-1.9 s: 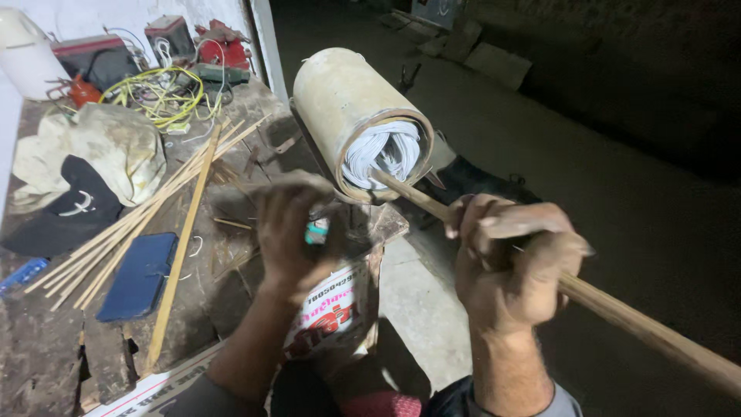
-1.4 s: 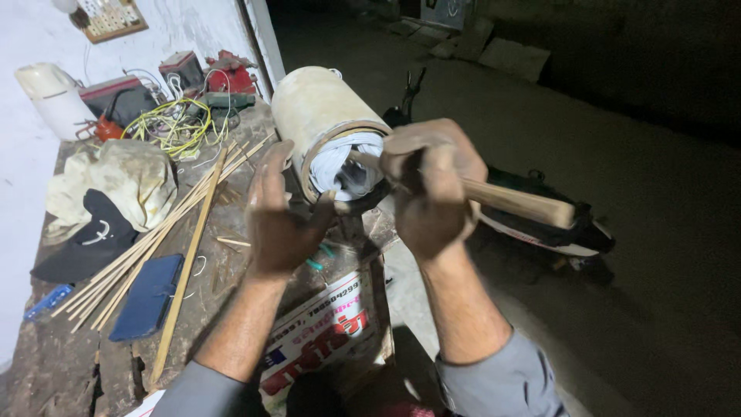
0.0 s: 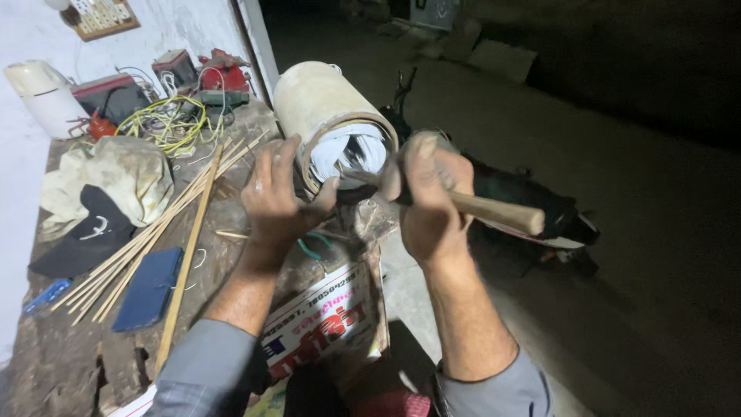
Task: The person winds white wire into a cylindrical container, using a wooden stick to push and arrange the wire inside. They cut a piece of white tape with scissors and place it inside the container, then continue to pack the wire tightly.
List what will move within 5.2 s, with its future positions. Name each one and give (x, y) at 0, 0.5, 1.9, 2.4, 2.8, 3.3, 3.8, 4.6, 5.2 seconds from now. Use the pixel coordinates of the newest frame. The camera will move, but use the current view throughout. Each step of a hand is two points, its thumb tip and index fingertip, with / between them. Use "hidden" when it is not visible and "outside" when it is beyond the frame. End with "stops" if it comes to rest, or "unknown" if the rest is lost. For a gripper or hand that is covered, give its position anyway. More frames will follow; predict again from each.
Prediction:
wooden tamping stick: (440, 197) (405, 162) (406, 209) (402, 172) (388, 161) (407, 204) (378, 175) (395, 244) (444, 296)
left hand: (331, 175)/(295, 135) (331, 171)/(301, 132) (311, 175)/(285, 143) (314, 171)/(292, 142) (311, 169)/(285, 141) (309, 173)/(287, 146) (307, 170)/(280, 142) (315, 164)/(279, 126) (346, 140)/(359, 144)
right hand: (415, 149)/(391, 196) (389, 123)/(363, 157) (398, 166)/(389, 205) (384, 140)/(372, 173) (379, 109)/(357, 153) (408, 189)/(395, 209) (372, 132)/(350, 163) (403, 234)/(372, 237) (526, 306)/(431, 310)

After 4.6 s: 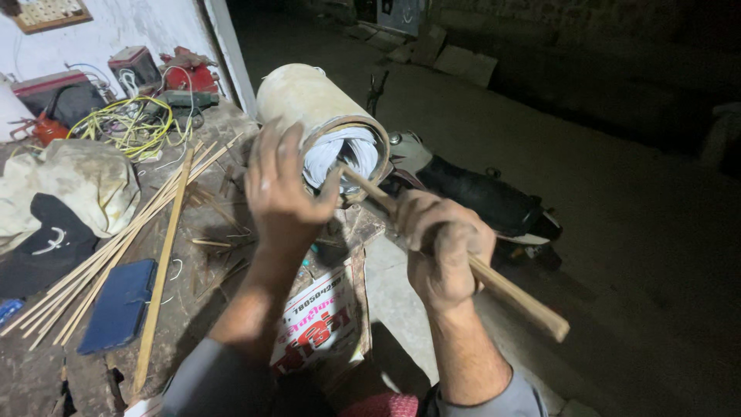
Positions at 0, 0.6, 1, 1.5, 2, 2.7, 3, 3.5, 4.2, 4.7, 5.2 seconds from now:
wooden tamping stick: (446, 248) (503, 300) (531, 284) (446, 215) (403, 216) (314, 180) (329, 216) (373, 184) (379, 226) (386, 179) (356, 182)
left hand: (332, 168)/(297, 128) (358, 142)/(369, 146) (364, 154)/(369, 93) (338, 191)/(299, 132) (307, 201)/(265, 140) (296, 197)/(259, 162) (289, 195)/(249, 157) (304, 190)/(271, 159) (304, 187)/(274, 161) (308, 183)/(279, 160) (309, 180)/(280, 163)
right hand: (463, 238)/(413, 242) (596, 305)/(490, 315) (653, 309)/(539, 307) (482, 210)/(430, 218) (426, 216)/(380, 222) (278, 128)/(292, 170) (298, 173)/(326, 211) (373, 150)/(347, 168) (367, 202)/(365, 230) (373, 148)/(357, 166) (319, 131)/(332, 172)

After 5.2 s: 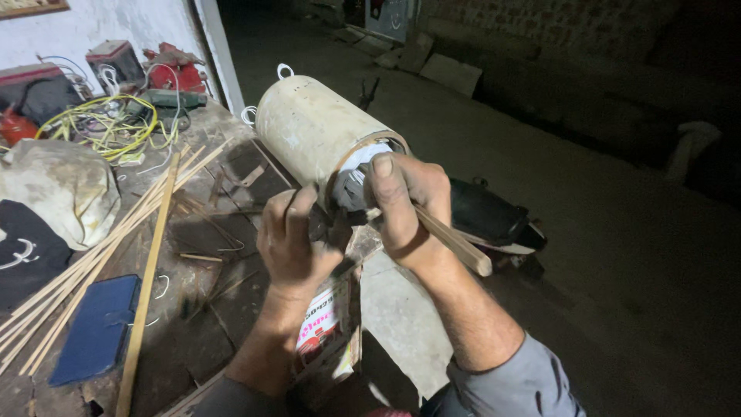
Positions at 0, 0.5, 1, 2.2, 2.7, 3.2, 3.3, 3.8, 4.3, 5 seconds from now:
wooden tamping stick: (419, 217) (504, 272) (440, 204) (413, 224) (386, 274) (376, 268) (372, 260) (332, 235) (359, 291) (362, 285)
left hand: (343, 205)/(315, 187) (337, 207)/(304, 182) (346, 202)/(317, 179) (339, 206)/(307, 180) (321, 207)/(296, 182) (324, 211)/(304, 180) (327, 209)/(302, 179) (283, 207)/(293, 199) (302, 222)/(280, 192) (325, 211)/(294, 183)
right hand: (387, 161)/(383, 202) (546, 277)/(482, 287) (442, 170)/(407, 184) (397, 194)/(375, 208) (335, 240)/(347, 251) (325, 255)/(341, 255) (322, 246)/(338, 245) (297, 205)/(304, 224) (310, 254)/(317, 267) (319, 306)/(327, 303)

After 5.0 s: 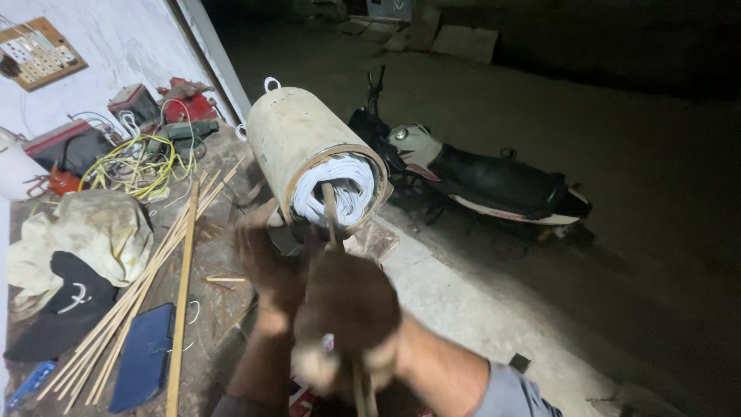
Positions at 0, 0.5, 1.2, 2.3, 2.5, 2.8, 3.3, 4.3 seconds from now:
wooden tamping stick: (346, 303) (350, 256) (351, 283) (310, 279) (306, 268) (297, 297) (287, 381) (275, 353)
left hand: (315, 226)/(277, 204) (313, 223)/(278, 203) (311, 237)/(269, 211) (292, 237)/(249, 215) (293, 239)/(250, 213) (286, 239)/(241, 219) (283, 241)/(242, 221) (298, 235)/(263, 219)
right hand: (302, 332)/(312, 327) (296, 300)/(312, 291) (285, 328)/(294, 319) (349, 274)/(347, 263) (330, 256)/(341, 247) (331, 286)/(346, 280) outside (362, 414)/(373, 384)

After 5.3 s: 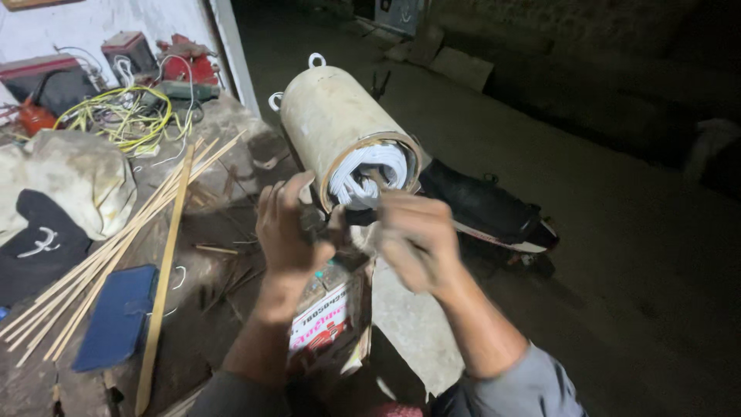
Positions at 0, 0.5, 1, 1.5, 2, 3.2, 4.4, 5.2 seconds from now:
beige cylindrical motor housing with white wire coils: (347, 139) (347, 146) (354, 143) (354, 143) (354, 143) (358, 137) (362, 143) (350, 132)
wooden tamping stick: (396, 232) (482, 305) (490, 383) (261, 259) (219, 270) stops
left hand: (340, 205)/(306, 175) (330, 220)/(298, 172) (262, 307)/(241, 289) (209, 331)/(196, 327) (212, 335)/(191, 318) (355, 175)/(313, 111) (377, 217)/(332, 129) (391, 203)/(347, 116)
right hand: (378, 238)/(398, 246) outside/(503, 370) (544, 411)/(588, 409) (255, 351)/(242, 337) (279, 277)/(291, 248) (379, 219)/(384, 204) (375, 276)/(388, 269) (302, 276)/(306, 249)

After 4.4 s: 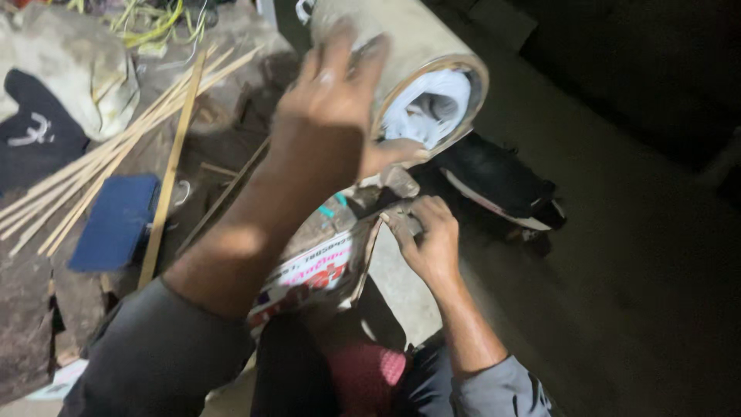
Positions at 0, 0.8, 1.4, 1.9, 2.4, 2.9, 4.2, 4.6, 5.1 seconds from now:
beige cylindrical motor housing with white wire coils: (403, 70) (390, 55) (393, 65) (370, 62) (368, 44) (383, 45) (365, 41) (360, 37) (377, 49)
teal-handled long-nose pliers: (329, 204) (331, 210) (332, 215) (467, 281) (513, 302) (530, 233) (469, 44) (465, 62) (496, 139)
left hand: (409, 155)/(382, 37) (424, 144)/(397, 28) (417, 105)/(398, 15) (303, 82)/(325, 12) outside outside (414, 87)/(425, 13) (425, 46)/outside (398, 89)/(426, 11)
right hand: (389, 220)/(403, 215) (311, 208)/(318, 181) (349, 240)/(352, 214) (468, 292)/(469, 286) (518, 307)/(502, 304) (525, 242)/(517, 235) (427, 91)/(448, 53) (426, 95)/(451, 72) (510, 166)/(527, 161)

